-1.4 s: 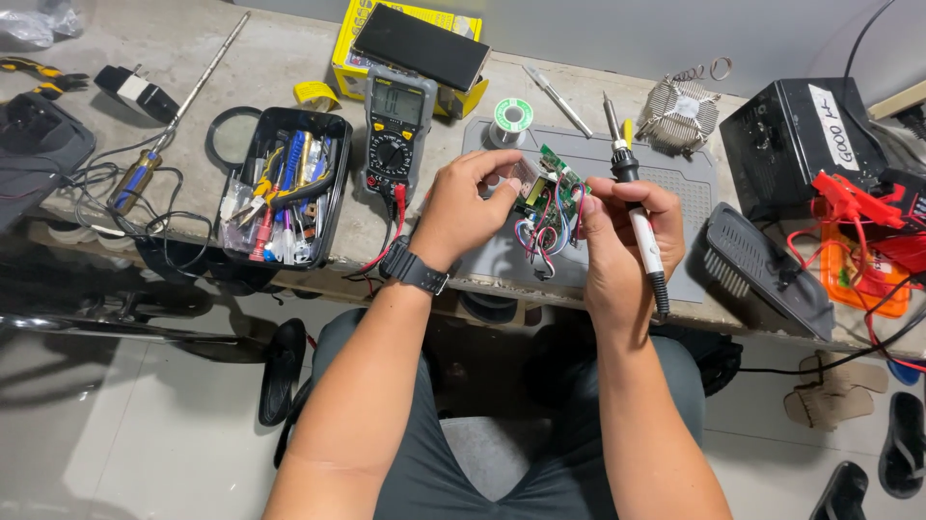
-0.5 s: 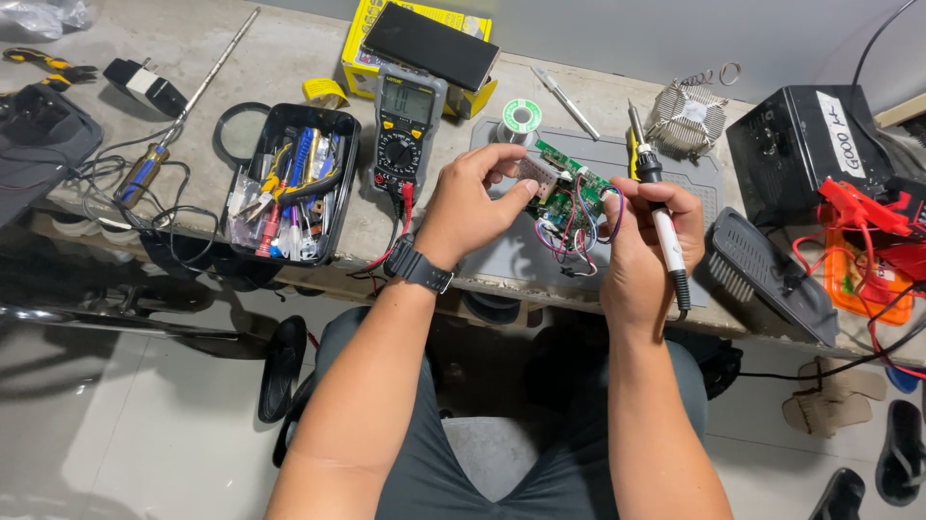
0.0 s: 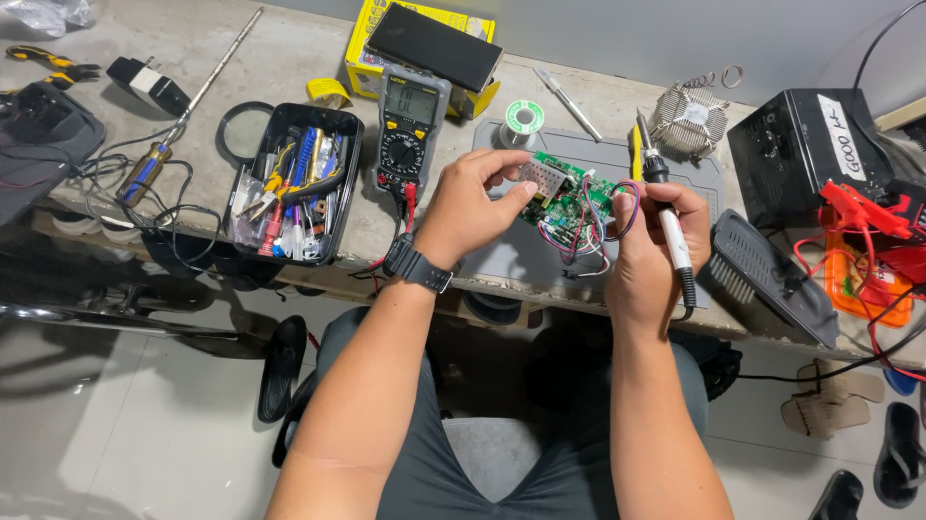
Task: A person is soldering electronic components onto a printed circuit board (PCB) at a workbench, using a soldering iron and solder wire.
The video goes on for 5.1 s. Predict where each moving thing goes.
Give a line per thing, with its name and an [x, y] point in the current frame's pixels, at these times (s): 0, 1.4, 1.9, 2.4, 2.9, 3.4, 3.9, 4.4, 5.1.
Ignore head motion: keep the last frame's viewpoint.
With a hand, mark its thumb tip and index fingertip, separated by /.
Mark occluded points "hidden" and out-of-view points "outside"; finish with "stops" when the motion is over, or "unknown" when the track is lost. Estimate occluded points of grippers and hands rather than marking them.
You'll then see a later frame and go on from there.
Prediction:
green circuit board with wires: [572, 196] [569, 214] [573, 211] [585, 187] [551, 180] [555, 192] [569, 194] [568, 187] [581, 174]
soldering iron with white handle: [664, 208] [662, 214] [668, 213] [679, 207] [606, 226] [651, 216] [661, 227] [641, 225] [665, 230]
left hand: [529, 189]/[529, 159] [537, 201]/[526, 178] [540, 194]/[530, 178] [538, 179]/[535, 149] [536, 148]/[521, 146] [531, 177]/[525, 139] [547, 209]/[542, 138] [554, 218]/[548, 139] [541, 210]/[588, 163]
right hand: [625, 190]/[654, 192] [630, 184]/[649, 185] [643, 186]/[662, 181] [643, 195]/[679, 194] [549, 235]/[586, 227] [592, 215]/[633, 200] [603, 219]/[640, 214] [604, 216]/[616, 214] [622, 222]/[647, 222]

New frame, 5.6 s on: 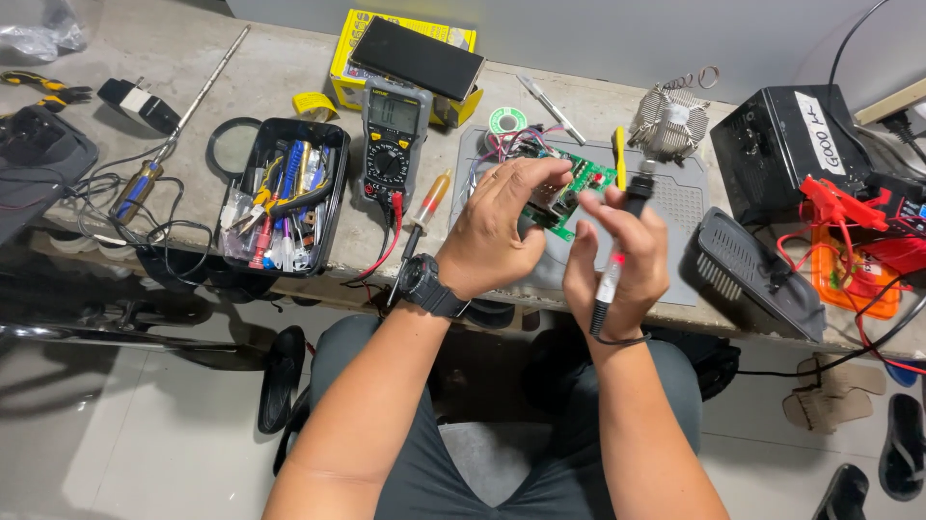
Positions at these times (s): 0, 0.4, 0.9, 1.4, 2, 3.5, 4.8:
green circuit board with wires: [564, 188] [557, 181] [560, 185] [563, 181] [556, 169] [530, 189] [528, 182]
soldering iron with white handle: [625, 228] [642, 230] [655, 229] [654, 227] [653, 230] [660, 209] [606, 219]
left hand: [532, 225]/[571, 162] [537, 225]/[563, 160] [535, 226]/[562, 163] [536, 225]/[577, 177] [531, 213]/[585, 194] [504, 166]/[509, 130] [504, 143]/[507, 164]
right hand: [586, 220]/[599, 211] [619, 230]/[618, 224] [626, 225]/[636, 219] [625, 226]/[635, 220] [622, 227]/[631, 222] [673, 202]/[663, 197] [579, 203]/[590, 194]

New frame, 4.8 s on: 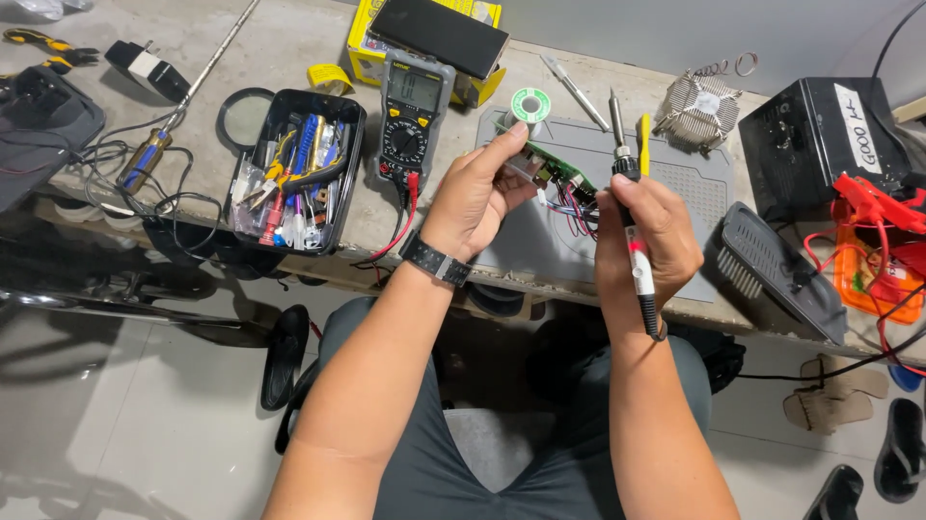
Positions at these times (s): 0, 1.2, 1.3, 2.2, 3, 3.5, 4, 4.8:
green circuit board with wires: [550, 168] [524, 139] [525, 139] [518, 130] [545, 143] [521, 136] [498, 134] [507, 131]
soldering iron with white handle: [631, 209] [665, 213] [666, 213] [663, 208] [645, 197] [682, 215] [659, 227] [664, 227]
left hand: [527, 125]/[527, 148] [479, 110]/[511, 145] [476, 114]/[509, 147] [474, 115]/[509, 144] [498, 123]/[528, 155] [478, 108]/[502, 134] [455, 114]/[496, 132] [461, 108]/[485, 122]
right hand: [603, 191]/[617, 182] [644, 198]/[677, 189] [643, 198]/[676, 189] [629, 180]/[648, 177] [589, 179]/[635, 171] [623, 197]/[676, 192] [591, 214]/[642, 213] [603, 209]/[651, 210]

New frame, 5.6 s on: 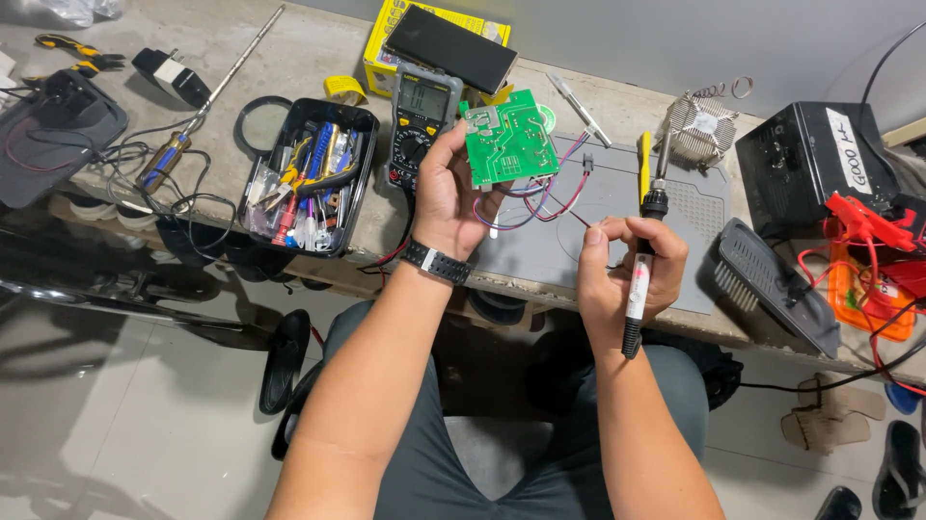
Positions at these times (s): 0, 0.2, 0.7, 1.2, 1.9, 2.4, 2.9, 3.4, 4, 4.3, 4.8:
green circuit board with wires: [509, 140] [513, 140] [526, 138] [506, 145] [494, 148] [507, 177] [518, 197] [509, 198] [499, 212] [501, 212] [555, 190]
soldering iron with white handle: [648, 240] [645, 238] [629, 257] [604, 264] [587, 263] [636, 239] [645, 225] [639, 235] [627, 244] [628, 249] [672, 246]
left hand: [470, 119]/[484, 126] [470, 125]/[482, 134] [478, 115]/[489, 125] [473, 127]/[499, 135] [473, 143]/[521, 148] [508, 159]/[555, 177] [536, 178]/[573, 226] [529, 172]/[557, 229] [528, 168]/[546, 247] [529, 166]/[550, 230] [532, 172]/[598, 188]
right hand: [597, 226]/[634, 225] [598, 229]/[631, 225] [571, 246]/[611, 247] [540, 255]/[582, 259] [525, 257]/[563, 257] [581, 226]/[619, 222] [586, 215]/[627, 212] [577, 222]/[613, 223] [567, 239]/[606, 236] [570, 239]/[605, 238] [618, 218]/[655, 227]

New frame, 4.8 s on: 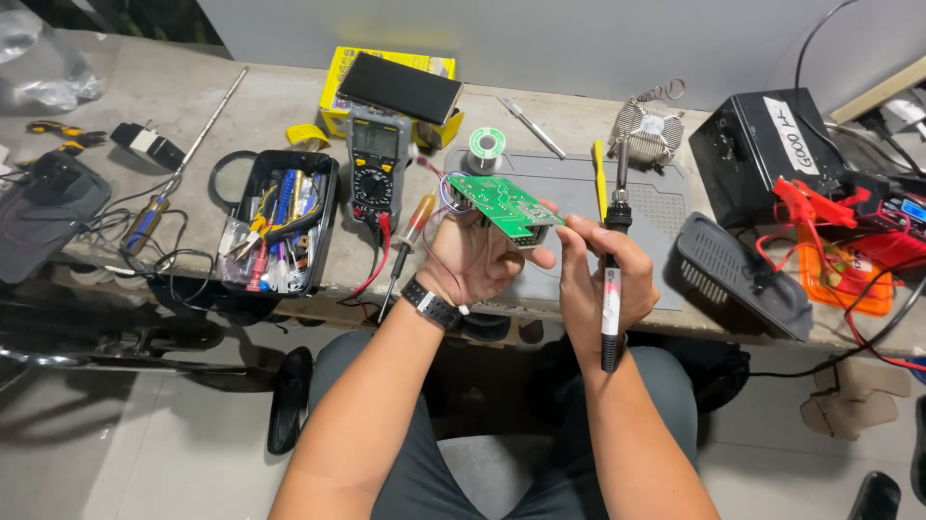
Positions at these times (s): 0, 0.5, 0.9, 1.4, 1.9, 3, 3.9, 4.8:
green circuit board with wires: [505, 205] [505, 206] [510, 206] [522, 191] [505, 192] [496, 198] stops
soldering iron with white handle: [615, 247] [612, 239] [625, 229] [642, 227] [605, 236] [619, 214] [591, 218] [588, 218]
left hand: [486, 191]/[554, 197] [492, 198]/[553, 230] [499, 208]/[550, 227] [490, 196]/[522, 207] [453, 167]/[477, 174] [456, 160]/[465, 166] [450, 174]/[460, 175] [451, 174]/[460, 175]
right hand: [562, 225]/[596, 231] [562, 214]/[591, 220] [575, 209]/[608, 213] [593, 205]/[628, 208] [552, 223]/[588, 222] [620, 206]/[609, 200] [585, 210]/[581, 207] [582, 209]/[579, 207]

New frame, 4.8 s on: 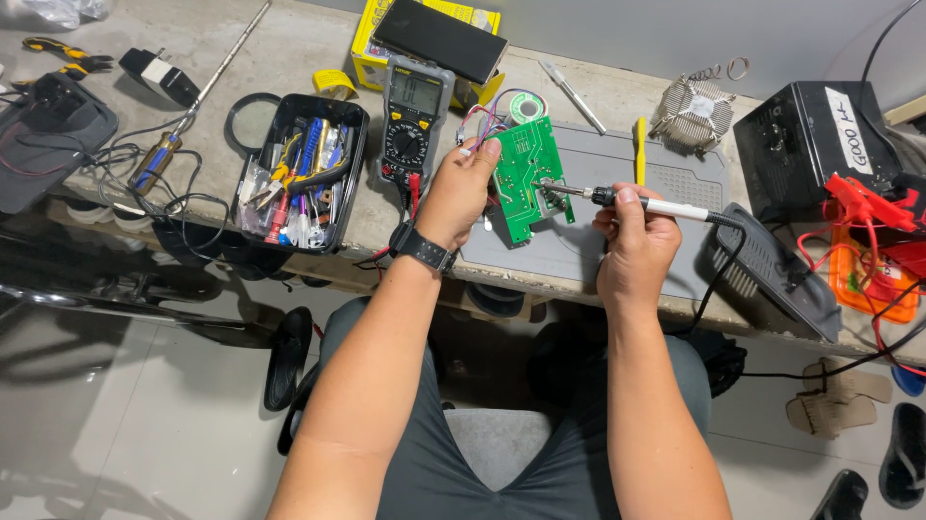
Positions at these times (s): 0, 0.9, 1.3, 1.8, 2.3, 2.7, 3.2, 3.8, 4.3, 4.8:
soldering iron with white handle: [627, 199] [656, 205] [637, 202] [632, 201] [632, 200] [631, 200] [631, 199] [648, 204] stops
left hand: [486, 140]/[494, 142] [488, 140]/[497, 143] [493, 139]/[501, 139] [498, 140]/[507, 137] [492, 138]/[502, 137] [494, 137]/[504, 137] [491, 138]/[502, 137] [491, 134]/[501, 135] [476, 131]/[485, 138] [493, 125]/[504, 121]
right hand: [622, 189]/[618, 187] [666, 190]/[652, 207] [642, 185]/[633, 210] [634, 183]/[625, 207] [634, 183]/[625, 206] [635, 183]/[624, 207] [636, 181]/[624, 206] [662, 187]/[645, 211] [645, 191]/[642, 194] [643, 194]/[648, 197]

